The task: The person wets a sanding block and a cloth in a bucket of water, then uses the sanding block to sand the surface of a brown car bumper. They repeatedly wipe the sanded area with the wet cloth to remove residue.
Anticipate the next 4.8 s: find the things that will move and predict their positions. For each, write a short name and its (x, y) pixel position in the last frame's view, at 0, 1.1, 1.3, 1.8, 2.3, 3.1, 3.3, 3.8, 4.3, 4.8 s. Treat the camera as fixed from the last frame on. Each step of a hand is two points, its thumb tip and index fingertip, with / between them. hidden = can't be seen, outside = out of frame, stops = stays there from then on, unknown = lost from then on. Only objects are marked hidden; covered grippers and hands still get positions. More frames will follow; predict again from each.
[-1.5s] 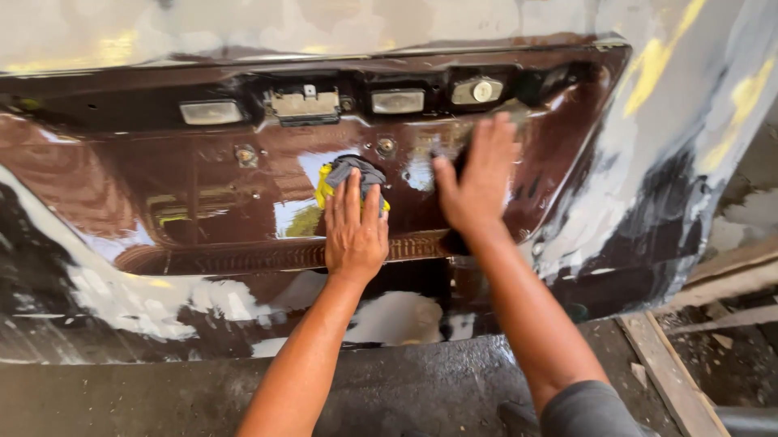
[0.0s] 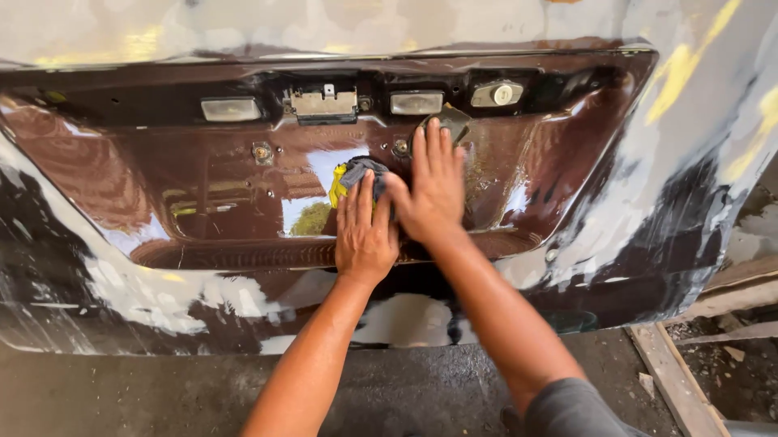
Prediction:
dark grey sanding block: (442, 129) (485, 128) (494, 124) (501, 126) (539, 143) (470, 141) (449, 147) (446, 201) (453, 176) (477, 146)
right hand: (388, 175)/(423, 128) (433, 153)/(473, 118) (458, 147)/(502, 114) (466, 142)/(513, 108) (469, 166)/(507, 128) (443, 169)/(470, 127) (415, 200)/(415, 156) (433, 234)/(451, 180) (432, 214)/(436, 173) (420, 187)/(442, 145)

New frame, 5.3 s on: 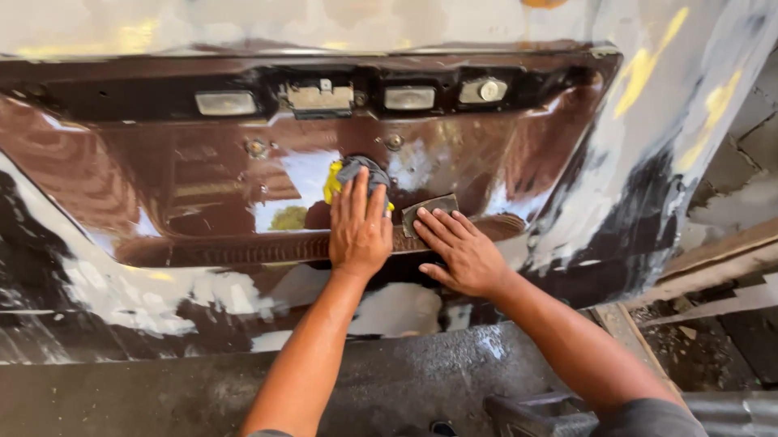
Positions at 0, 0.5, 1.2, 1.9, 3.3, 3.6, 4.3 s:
yellow and grey cloth: (357, 181) (347, 182) (350, 182) (354, 183) (354, 183) (351, 186) (270, 191)
dark grey sanding block: (429, 214) (470, 160) (429, 166) (483, 130) (470, 136) (422, 166) (384, 202)
left hand: (387, 217)/(379, 185) (380, 214)/(370, 180) (379, 212)/(371, 182) (381, 215)/(375, 185) (382, 212)/(372, 183) (379, 212)/(367, 183) (302, 207)/(282, 181)
right hand: (423, 258)/(425, 211) (448, 206)/(463, 155) (411, 229)/(408, 179) (447, 180)/(456, 137) (425, 198)/(432, 156) (412, 222)/(411, 176) (376, 256)/(373, 209)

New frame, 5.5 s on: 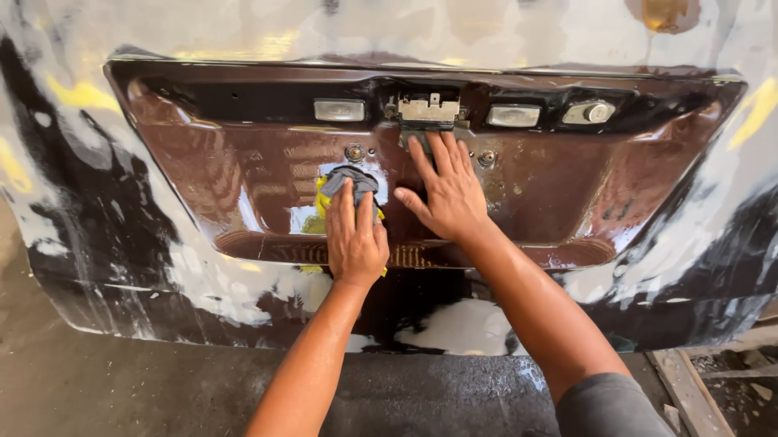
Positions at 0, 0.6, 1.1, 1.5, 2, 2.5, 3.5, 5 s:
yellow and grey cloth: (348, 191) (347, 192) (356, 196) (354, 197) (353, 200) (341, 201) (326, 193) (340, 193)
dark grey sanding block: (432, 143) (426, 166) (420, 162) (425, 145) (425, 147) (405, 145) (406, 151) (490, 223)
left hand: (377, 221)/(366, 190) (376, 223)/(367, 193) (380, 233)/(378, 204) (378, 232)/(376, 207) (378, 235)/(375, 208) (372, 231)/(359, 204) (350, 225)/(346, 196) (364, 227)/(364, 201)
right hand: (399, 190)/(412, 140) (394, 226)/(408, 170) (389, 216)/(403, 165) (393, 190)/(406, 141) (390, 191)/(408, 141) (372, 198)/(386, 144) (362, 210)/(384, 155) (437, 260)/(473, 215)

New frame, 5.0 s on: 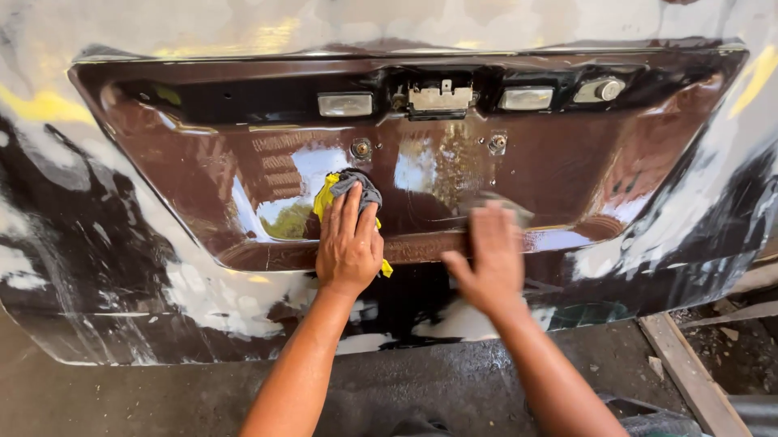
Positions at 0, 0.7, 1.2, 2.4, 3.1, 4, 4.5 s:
yellow and grey cloth: (346, 194) (347, 197) (346, 195) (275, 192) (250, 197) (250, 201) (235, 200)
dark grey sanding block: (498, 214) (424, 195) (494, 174) (385, 199) (334, 207) (313, 200) (291, 171)
left hand: (374, 227)/(372, 201) (372, 231)/(370, 202) (373, 229)/(370, 201) (303, 223)/(296, 195) (283, 226)/(272, 198) (283, 228)/(272, 199) (273, 224)/(247, 196)
right hand: (447, 254)/(481, 207) (391, 248)/(414, 190) (440, 198)/(478, 160) (355, 253)/(373, 199) (316, 253)/(323, 206) (291, 251)/(294, 198) (270, 231)/(270, 175)

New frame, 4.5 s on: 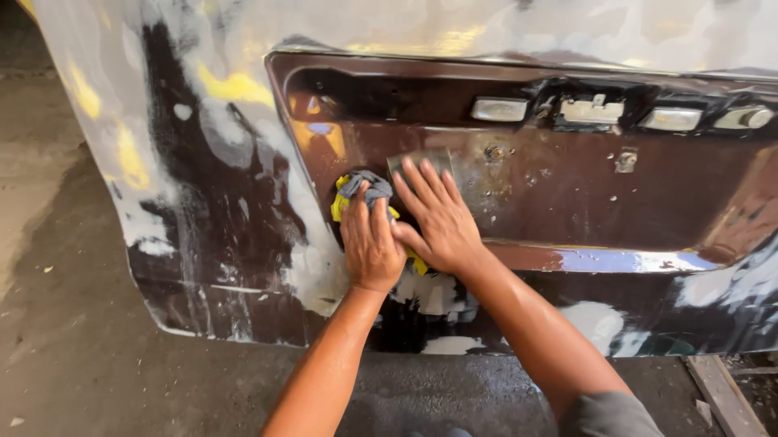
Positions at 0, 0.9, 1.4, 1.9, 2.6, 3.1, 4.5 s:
yellow and grey cloth: (362, 194) (365, 194) (371, 195) (464, 200) (725, 158) (647, 158) (538, 170)
dark grey sanding block: (419, 171) (631, 245) (487, 256) (566, 252) (689, 248) (689, 241) (677, 210)
left hand: (392, 220)/(376, 191) (393, 223)/(382, 191) (394, 221)/(387, 193) (503, 229)/(482, 199) (726, 211)/(746, 186) (673, 190)/(680, 173) (541, 197)/(525, 188)
right hand: (392, 227)/(397, 174) (585, 258)/(604, 231) (464, 295)/(472, 256) (546, 292)/(555, 250) (653, 271)/(671, 243) (659, 274)/(680, 243) (642, 250)/(666, 209)

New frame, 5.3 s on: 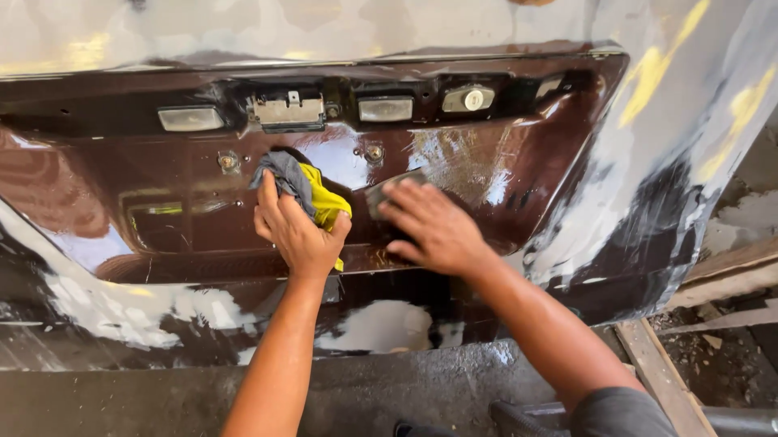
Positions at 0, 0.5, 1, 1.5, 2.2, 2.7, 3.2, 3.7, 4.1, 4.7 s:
yellow and grey cloth: (301, 188) (304, 190) (301, 187) (300, 187) (300, 189) (303, 189) (300, 191) (244, 205) (198, 210) (200, 215)
dark grey sanding block: (397, 194) (432, 162) (458, 152) (392, 193) (395, 222) (485, 184) (389, 211) (347, 232) (341, 165) (308, 165)
left hand: (343, 207)/(296, 194) (344, 212)/(288, 177) (340, 213)/(304, 174) (340, 214)/(302, 174) (340, 214)/(301, 174) (343, 215)/(304, 175) (336, 217)/(303, 180) (266, 230)/(250, 220) (214, 236)/(203, 227) (217, 241)/(206, 230)
right hand: (387, 252)/(384, 201) (397, 191)/(427, 145) (401, 193)/(415, 150) (379, 228)/(386, 176) (391, 266)/(389, 213) (423, 247)/(437, 196) (376, 247)/(402, 185) (333, 292)/(334, 234) (297, 226)/(308, 178) (278, 211)/(297, 161)

